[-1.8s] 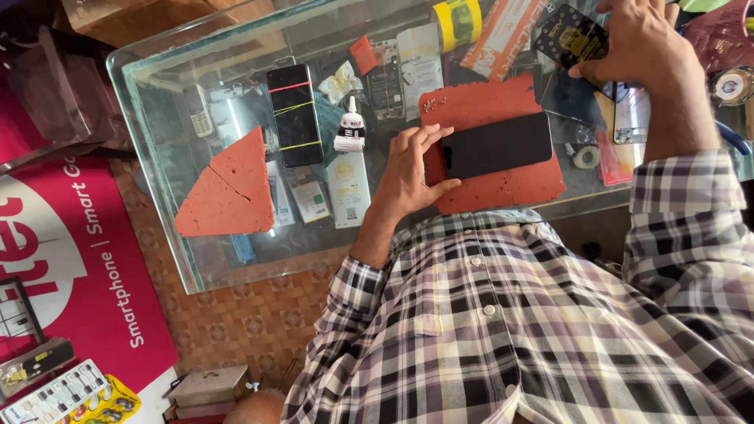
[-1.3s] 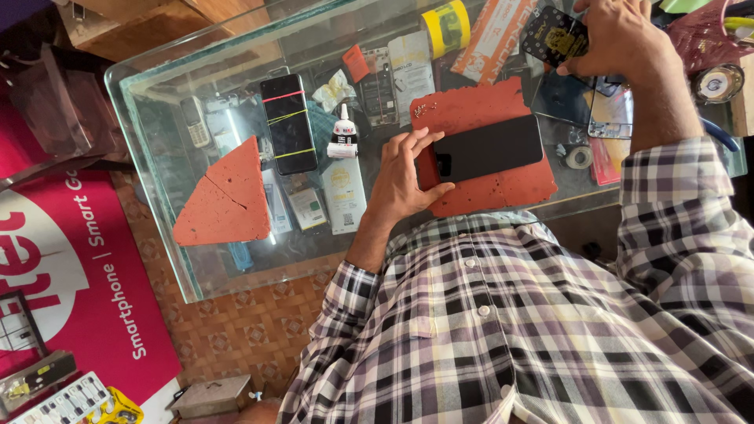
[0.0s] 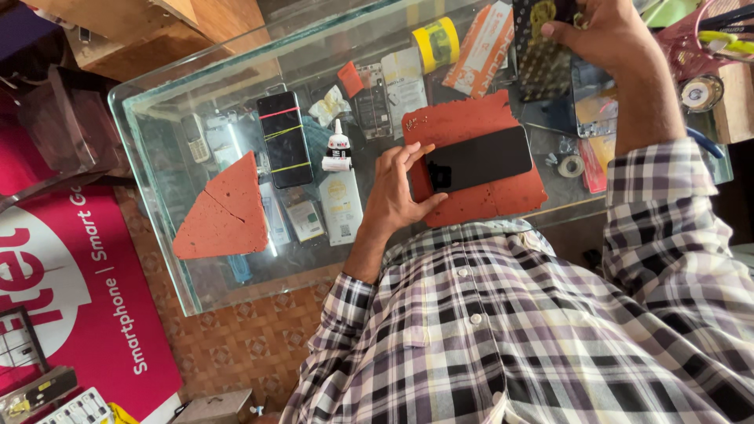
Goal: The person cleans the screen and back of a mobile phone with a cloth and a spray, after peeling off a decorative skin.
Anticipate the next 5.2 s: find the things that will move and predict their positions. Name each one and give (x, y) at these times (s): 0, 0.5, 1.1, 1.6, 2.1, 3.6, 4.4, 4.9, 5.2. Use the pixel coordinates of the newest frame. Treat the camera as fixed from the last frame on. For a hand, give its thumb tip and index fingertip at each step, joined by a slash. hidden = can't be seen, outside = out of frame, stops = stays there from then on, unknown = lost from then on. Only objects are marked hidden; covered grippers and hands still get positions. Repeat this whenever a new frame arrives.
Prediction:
black and yellow patterned backing sheet: (545, 47) (497, 132) (453, 168) (476, 162) (508, 154) (575, 143) (452, 165) (582, 150) (497, 205)
left hand: (446, 195)/(417, 144) (444, 201)/(406, 144) (424, 185)/(406, 157) (426, 187)/(410, 158) (428, 187)/(415, 158) (425, 185)/(415, 158) (424, 187)/(416, 157) (422, 185)/(414, 160) (443, 198)/(444, 175)
right hand: (547, 30)/(558, 13) (497, 114)/(502, 90) (448, 154)/(462, 127) (470, 147)/(487, 124) (506, 137)/(513, 111) (573, 125)/(595, 81) (452, 153)/(459, 109) (579, 135)/(604, 90) (491, 202)/(486, 172)

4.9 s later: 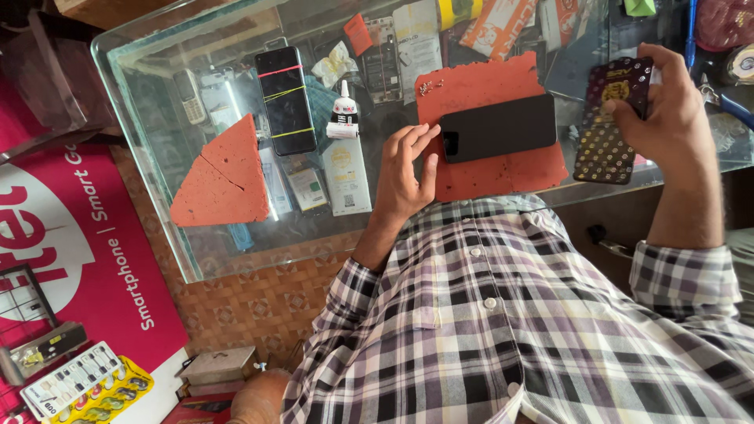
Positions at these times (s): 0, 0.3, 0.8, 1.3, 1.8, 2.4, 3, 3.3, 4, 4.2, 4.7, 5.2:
black and yellow patterned backing sheet: (613, 121) (515, 182) (498, 149) (566, 25) (526, 34) stops
clear glass screen protector: hidden hidden hidden (711, 34) (586, 68) (542, 84) (548, 68) (543, 76) (495, 129) (491, 127) stops
left hand: (433, 157)/(426, 129) (455, 171)/(457, 146) (446, 140)/(448, 149) (484, 17)/(492, 26) (480, 101)/(477, 85) (465, 123)/(448, 76) (489, 137)/(480, 79) (483, 149)/(479, 107) (450, 177)/(421, 114) (456, 181)/(425, 111) (451, 167)/(430, 113) (452, 167)/(425, 112)
right hand: (608, 104)/(645, 53) (507, 177)/(503, 144) (524, 186)/(533, 122) (669, 78)/outside (566, 125)/(615, 52) (547, 133)/(579, 66) (555, 128)/(593, 55) (553, 132)/(591, 58) (528, 154)/(538, 85) (525, 155)/(532, 84) stops

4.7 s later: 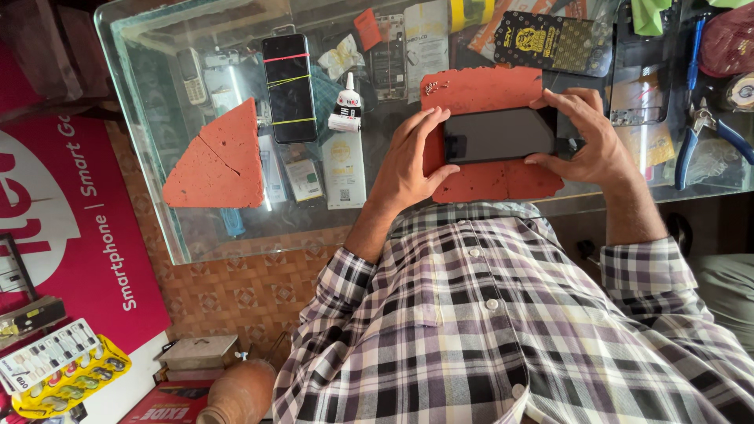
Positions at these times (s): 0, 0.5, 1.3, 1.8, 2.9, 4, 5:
left hand: (459, 170)/(444, 115) (460, 170)/(439, 113) (462, 173)/(426, 109) (463, 165)/(430, 108) unknown
right hand: (529, 164)/(543, 91) (529, 165)/(542, 93) (530, 164)/(542, 97) (529, 163)/(541, 97) (537, 164)/(547, 105) stops

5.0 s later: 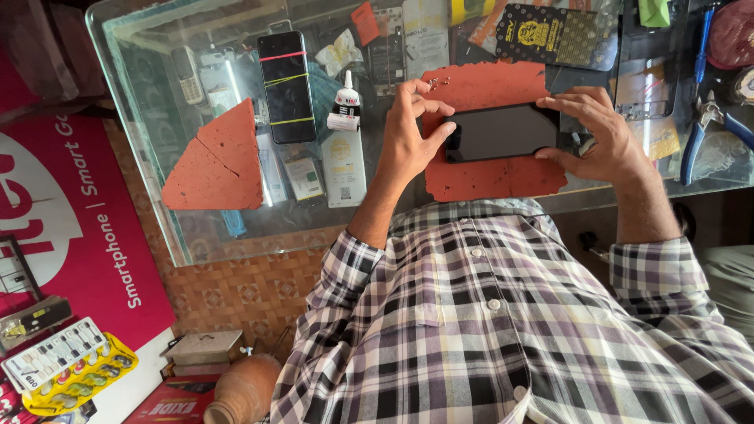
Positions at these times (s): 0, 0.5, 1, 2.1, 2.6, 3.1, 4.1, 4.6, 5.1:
left hand: (453, 122)/(428, 89) (438, 96)/(431, 83) (440, 143)/(446, 115) (477, 167)/(462, 115) (477, 168)/(460, 115) (479, 168)/(462, 115) (479, 175)/(455, 117) stops
right hand: (538, 159)/(545, 102) (540, 158)/(547, 102) (539, 159)/(549, 101) (553, 155)/(566, 88) (580, 146)/(576, 144) (576, 165)/(570, 158) (563, 162)/(560, 156) (530, 173)/(526, 155) (498, 179)/(494, 157)

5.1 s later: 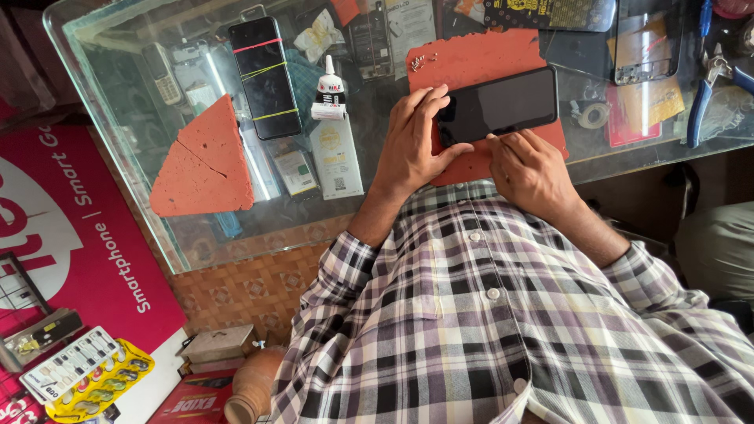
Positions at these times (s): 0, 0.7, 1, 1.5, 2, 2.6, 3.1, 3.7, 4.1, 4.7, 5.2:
left hand: (473, 149)/(446, 100) (451, 128)/(444, 97) (451, 128)/(442, 97) (451, 128)/(444, 99) (473, 147)/(458, 109) stops
right hand: (495, 157)/(489, 133) (475, 163)/(463, 144) (486, 158)/(477, 140) (556, 138)/(549, 122) (552, 134)/(545, 116) (541, 134)/(533, 121) (530, 109)/(523, 95) (519, 103)/(515, 86) (520, 99)/(516, 82) (517, 100)/(510, 82) (537, 93)/(529, 81)

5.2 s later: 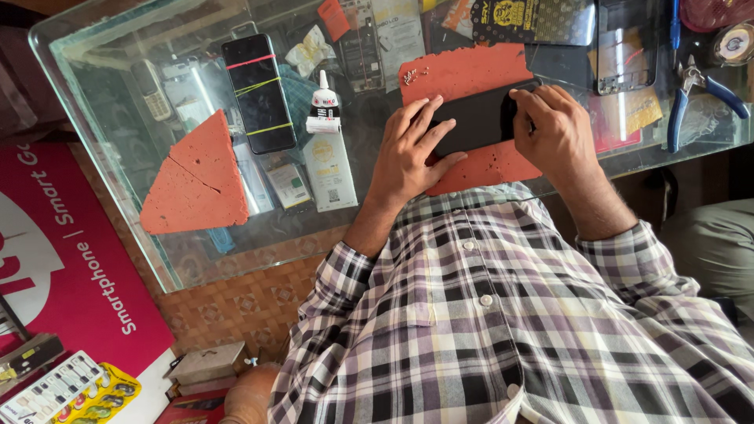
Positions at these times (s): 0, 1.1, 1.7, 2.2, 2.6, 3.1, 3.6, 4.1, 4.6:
black smartphone: (484, 119) (483, 120) (486, 117) (484, 120) (484, 122) (486, 118) (485, 111) (461, 131) (450, 129)
left hand: (465, 158)/(450, 123) (466, 158)/(450, 124) (465, 157)/(450, 123) (466, 159)/(451, 125) (467, 159)/(451, 124) (465, 165)/(443, 105) (458, 144)/(416, 87) (435, 126)/(467, 108) (396, 107)/(473, 91)
right hand: (523, 106)/(515, 96) (546, 103)/(542, 97) (554, 104)/(546, 102) (546, 99)/(534, 94) (544, 99)/(532, 94) (554, 90)/(550, 92) (496, 153)/(515, 75) (490, 176)/(495, 140) unknown

